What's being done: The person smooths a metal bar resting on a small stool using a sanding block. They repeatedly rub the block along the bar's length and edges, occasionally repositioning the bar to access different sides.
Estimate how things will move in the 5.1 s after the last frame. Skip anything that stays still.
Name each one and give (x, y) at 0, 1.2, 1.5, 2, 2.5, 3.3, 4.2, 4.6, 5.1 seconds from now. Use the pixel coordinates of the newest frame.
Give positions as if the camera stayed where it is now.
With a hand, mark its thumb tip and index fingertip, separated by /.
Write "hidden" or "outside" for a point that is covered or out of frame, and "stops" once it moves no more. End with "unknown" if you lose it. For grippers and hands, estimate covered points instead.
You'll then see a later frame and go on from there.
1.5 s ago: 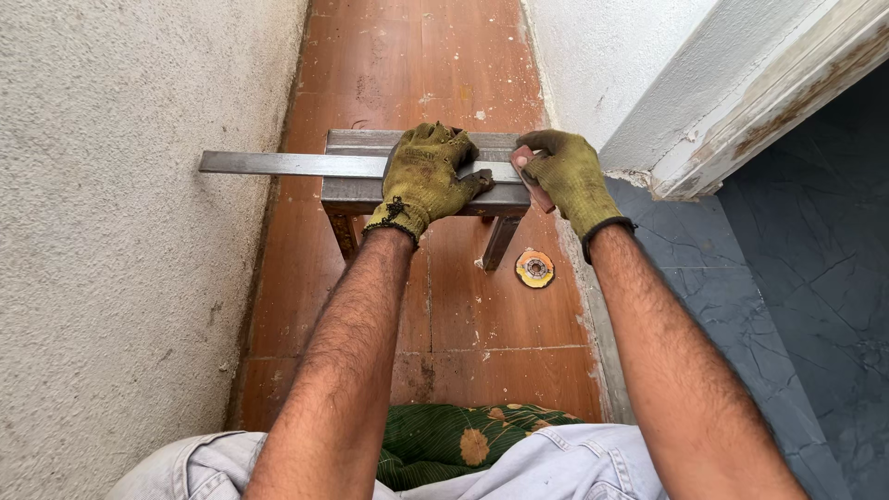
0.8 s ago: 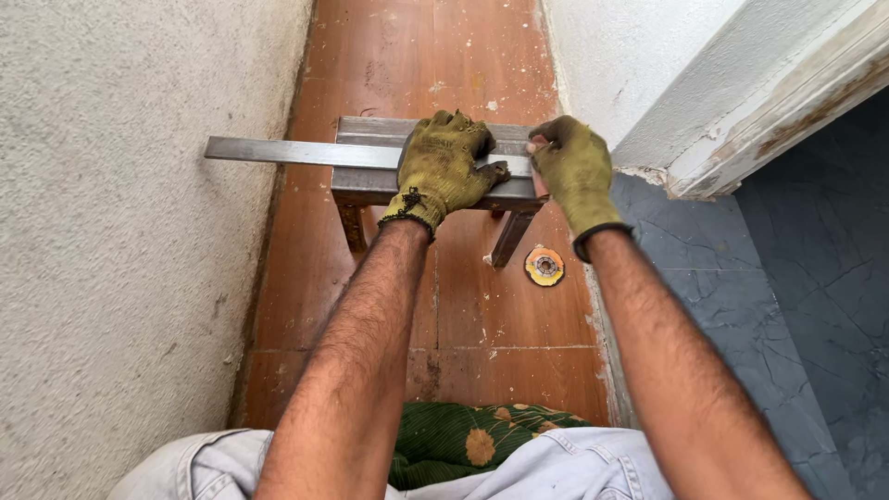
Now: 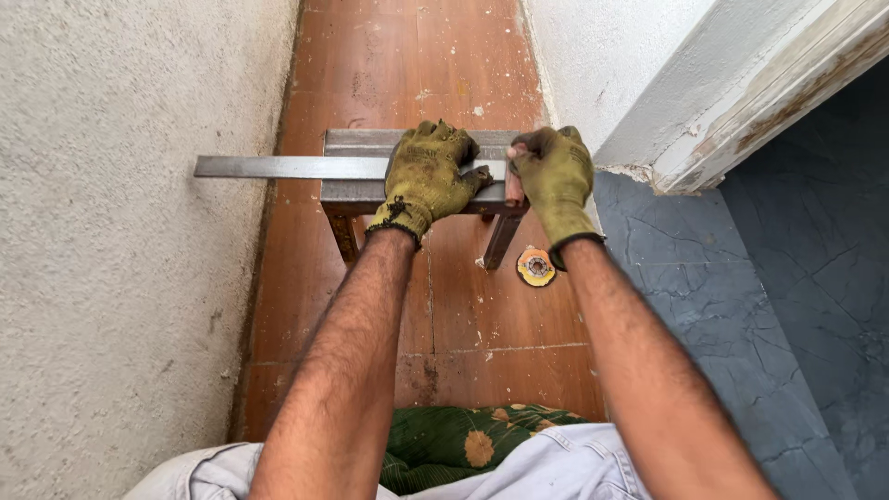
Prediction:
reddish sanding block: (514, 178) (498, 202) (500, 204) (489, 191) (485, 172) (497, 195) (484, 185) (502, 188) (502, 197)
right hand: (506, 158)/(512, 160) (506, 170)/(525, 160) (498, 181)/(506, 177) (504, 151)/(506, 156) (512, 141)/(488, 165) (494, 158)/(488, 162) (507, 166)/(505, 180) (499, 162)/(489, 180) (501, 162)/(502, 165)

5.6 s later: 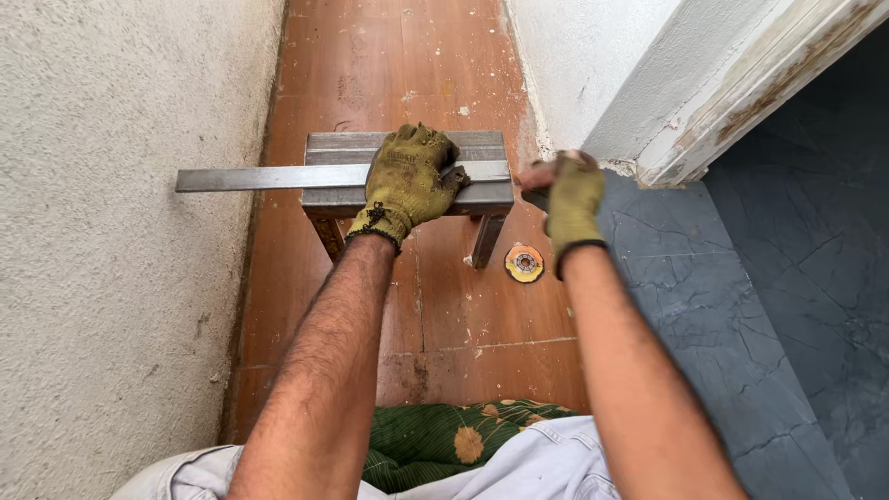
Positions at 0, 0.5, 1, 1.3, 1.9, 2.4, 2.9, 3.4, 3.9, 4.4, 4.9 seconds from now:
reddish sanding block: (538, 175) (509, 148) (496, 162) (489, 166) (498, 162) (499, 158) (504, 171) (485, 187) (492, 184) (459, 188) (457, 187)
left hand: (462, 177)/(449, 159) (463, 175)/(448, 159) (469, 176)/(453, 156) (462, 177)/(453, 161) (457, 175)/(453, 159) (432, 222)/(449, 133) (434, 142)/(378, 123) (432, 154)/(399, 141) (437, 139)/(365, 133) (435, 146)/(367, 135) (436, 139)/(367, 136)
right hand: (568, 155)/(555, 155) (518, 167)/(504, 146) (502, 188)/(491, 156) (496, 191)/(494, 153) (476, 184)/(496, 145) (482, 202)/(508, 150) (515, 219)/(514, 147) (475, 233)/(511, 157) (494, 224)/(518, 148) (462, 212)/(461, 142) (468, 218)/(465, 154)

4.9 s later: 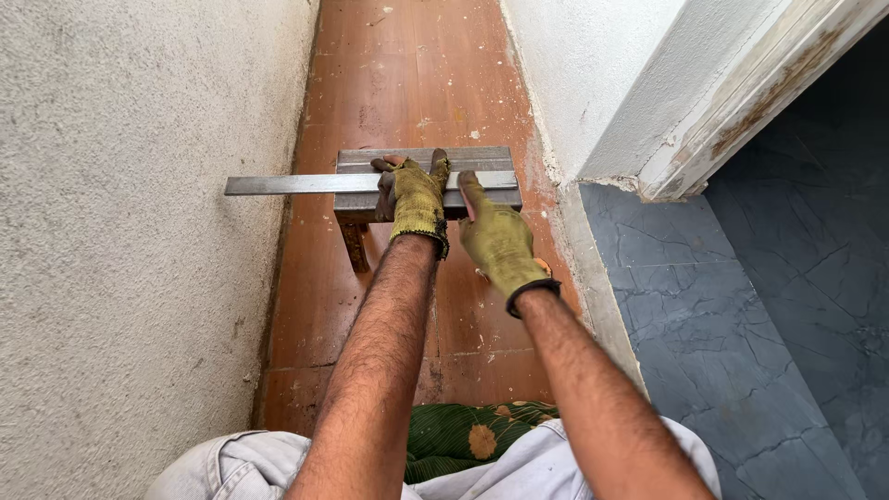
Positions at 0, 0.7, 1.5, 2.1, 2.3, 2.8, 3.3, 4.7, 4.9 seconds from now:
reddish sanding block: (465, 199) (466, 198) (502, 210) (512, 193) (479, 197) (481, 199) (493, 201) (478, 188) (483, 190)
left hand: (446, 157)/(383, 156) (442, 152)/(380, 158) (444, 154)/(381, 156) (439, 150)/(381, 152) (442, 152)/(381, 153) (440, 153)/(378, 158) (442, 155)/(380, 157) (417, 230)/(415, 166) (389, 242)/(390, 175)
right hand: (475, 226)/(472, 169) (476, 237)/(493, 176) (503, 268)/(506, 229) (505, 220)/(518, 172) (467, 229)/(481, 165) (464, 240)/(503, 163) (490, 241)/(516, 181) (463, 211)/(490, 164) (460, 212)/(506, 163)

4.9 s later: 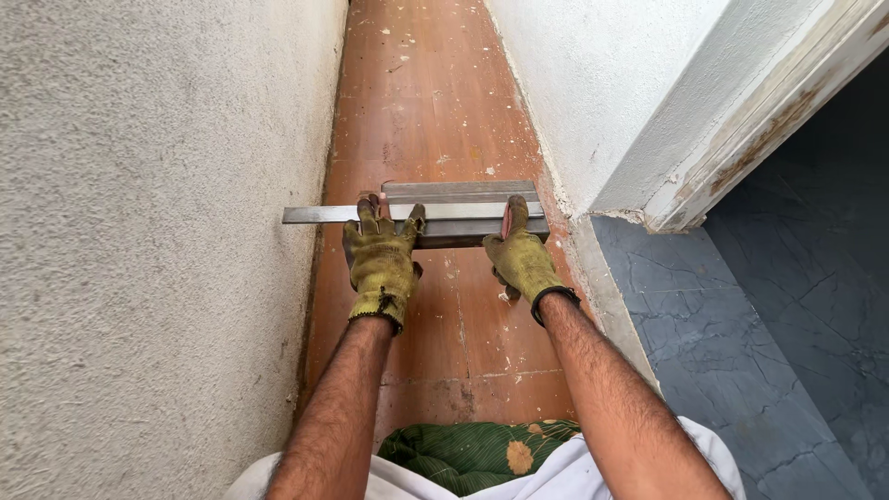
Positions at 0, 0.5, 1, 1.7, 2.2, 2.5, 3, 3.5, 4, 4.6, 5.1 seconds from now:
flat metal bar: (414, 211) (414, 219) (406, 223) (414, 219) (416, 214) (405, 218) (405, 220) (406, 218) (453, 213) (449, 206) (482, 212)
reddish sanding block: (507, 221) (507, 225) (505, 228) (520, 227) (497, 221) (515, 225) (497, 230) (496, 233) (498, 227) (498, 217) (467, 232)
left hand: (419, 271)/(419, 209) (434, 289)/(419, 213) (432, 289)/(425, 208) (429, 223)/(422, 209) (438, 216)/(426, 204) (434, 223)/(421, 209) (439, 223)/(424, 206) (447, 229)/(426, 209) (488, 218)/(480, 196) (403, 204)/(355, 183) (414, 195)/(363, 196)
right hand: (487, 242)/(527, 196) (495, 249)/(531, 203) (503, 262)/(516, 200) (515, 254)/(524, 200) (498, 249)/(505, 204) (509, 251)/(519, 198) (498, 260)/(504, 203) (495, 265)/(509, 207) (506, 266)/(512, 194) (517, 244)/(505, 202) (462, 264)/(476, 202)

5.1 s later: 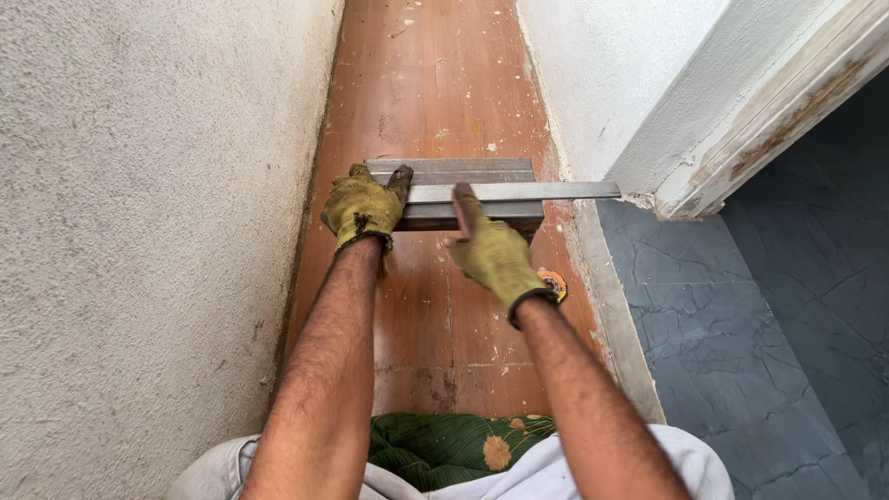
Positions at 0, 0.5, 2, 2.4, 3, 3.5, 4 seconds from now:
reddish sanding block: (461, 212) (418, 209) (549, 207) (587, 190) (555, 192) (563, 181) (474, 193)
left hand: (407, 170)/(354, 169) (393, 173)/(358, 177) (379, 167)/(362, 177) stops
right hand: (454, 246)/(472, 181) (433, 247)/(433, 183) (547, 246)/(559, 174) (593, 210)/(586, 174) (569, 206)/(548, 188) (577, 186)/(567, 176) (473, 214)/(478, 195)

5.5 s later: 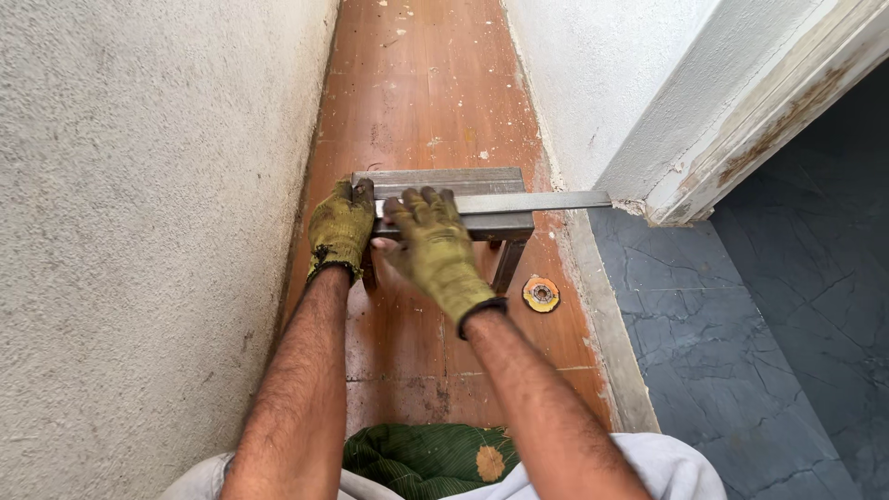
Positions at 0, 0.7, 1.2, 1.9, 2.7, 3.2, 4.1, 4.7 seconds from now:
left hand: (368, 180)/(348, 184) (350, 174)/(354, 188) (338, 170)/(357, 192) (344, 175)/(365, 196) (424, 218)/(403, 183) (439, 272)/(417, 188) (423, 208)/(407, 184) (405, 215)/(354, 180)
right hand: (381, 246)/(393, 206) (357, 226)/(365, 193) (495, 215)/(498, 193) (380, 239)/(366, 212) (439, 236)/(460, 182) (503, 251)/(528, 197) (454, 276)/(464, 188) (492, 214)/(485, 204)

